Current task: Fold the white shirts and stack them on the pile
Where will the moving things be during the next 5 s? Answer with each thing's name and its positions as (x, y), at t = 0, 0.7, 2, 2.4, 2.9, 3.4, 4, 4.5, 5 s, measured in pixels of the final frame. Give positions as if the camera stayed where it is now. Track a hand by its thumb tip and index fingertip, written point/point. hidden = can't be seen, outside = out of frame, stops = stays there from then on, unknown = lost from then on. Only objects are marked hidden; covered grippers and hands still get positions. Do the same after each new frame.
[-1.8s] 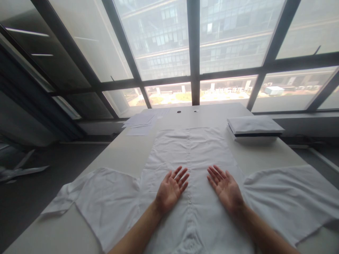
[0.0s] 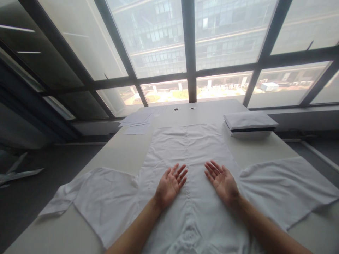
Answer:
right hand: (220, 166)/(213, 161) (220, 166)/(213, 161) (219, 167)/(212, 162) (219, 167)/(212, 162) (219, 167)/(212, 162) (219, 166)/(212, 162) (223, 162)/(218, 158) (230, 159)/(223, 153) (216, 164)/(209, 162)

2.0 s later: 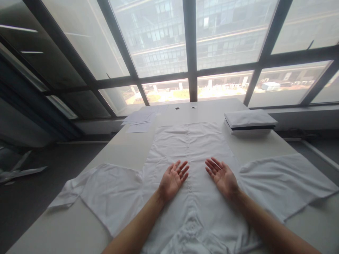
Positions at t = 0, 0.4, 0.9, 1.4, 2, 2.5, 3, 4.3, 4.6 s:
right hand: (220, 163)/(213, 158) (220, 163)/(213, 158) (219, 162)/(213, 158) (219, 162)/(213, 158) (224, 159)/(219, 154) (230, 155)/(223, 150) (217, 160)/(210, 158) stops

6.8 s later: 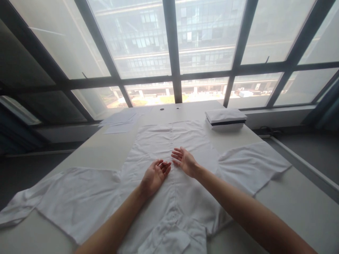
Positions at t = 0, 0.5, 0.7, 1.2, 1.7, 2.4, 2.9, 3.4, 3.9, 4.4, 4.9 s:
left hand: (161, 162)/(162, 161) (161, 162)/(164, 158) (162, 162)/(164, 159) (162, 161)/(164, 158) (161, 161)/(164, 158) (161, 161)/(164, 158) (161, 161)/(164, 158) (161, 161)/(164, 157) (161, 161)/(164, 157) (161, 161)/(165, 157) (145, 160)/(154, 159)
right hand: (180, 149)/(175, 149) (215, 131)/(209, 129) (195, 135)/(188, 135) (190, 146)/(183, 146) (194, 144)/(184, 144) (199, 143)/(188, 142) stops

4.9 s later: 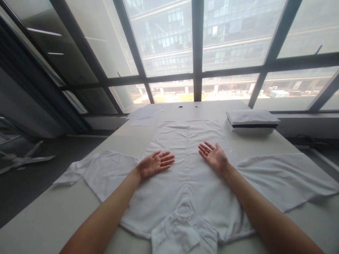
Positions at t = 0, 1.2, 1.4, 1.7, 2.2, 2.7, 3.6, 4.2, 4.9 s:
left hand: (162, 152)/(170, 152) (163, 150)/(165, 143) (155, 141)/(154, 136) (178, 139)/(180, 131) (186, 128)/(187, 125) (189, 124)/(189, 121) (192, 151)/(193, 144) (193, 152)/(191, 142) (193, 152)/(190, 141)
right hand: (215, 144)/(205, 141) (213, 142)/(205, 141) (212, 142)/(204, 141) (212, 143)/(204, 141) (211, 143)/(203, 141) (211, 143)/(203, 140) (210, 143)/(205, 141) (195, 130)/(188, 135) (203, 114)/(194, 116)

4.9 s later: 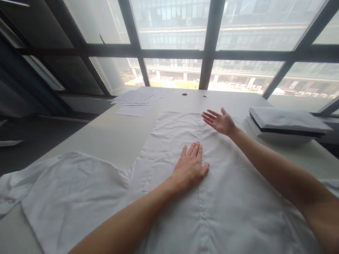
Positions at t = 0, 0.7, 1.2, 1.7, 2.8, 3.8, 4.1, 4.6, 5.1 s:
left hand: (209, 165)/(202, 146) (209, 164)/(203, 146) (202, 150)/(205, 149) (161, 109)/(166, 109) (225, 218)/(225, 192) (222, 219)/(222, 192) unknown
right hand: (223, 108)/(210, 110) (233, 118)/(219, 121) (218, 134)/(202, 135) (213, 136)/(202, 135) (267, 189)/(263, 184) (251, 207)/(242, 189) (245, 204)/(239, 184) (245, 202)/(239, 183) (274, 195)/(261, 177)

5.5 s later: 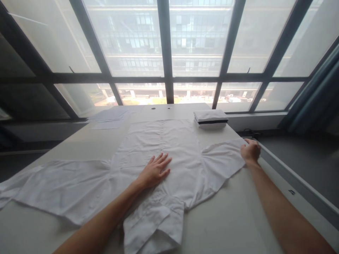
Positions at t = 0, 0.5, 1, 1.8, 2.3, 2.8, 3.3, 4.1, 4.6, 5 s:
right hand: (244, 145)/(244, 139) (246, 148)/(245, 144) (218, 137)/(216, 134) (225, 147)/(227, 146) (213, 141)/(218, 131) (224, 142)/(220, 139) (224, 146)/(219, 146) (214, 148)/(210, 144) (203, 142)/(199, 141) (198, 148)/(197, 143)

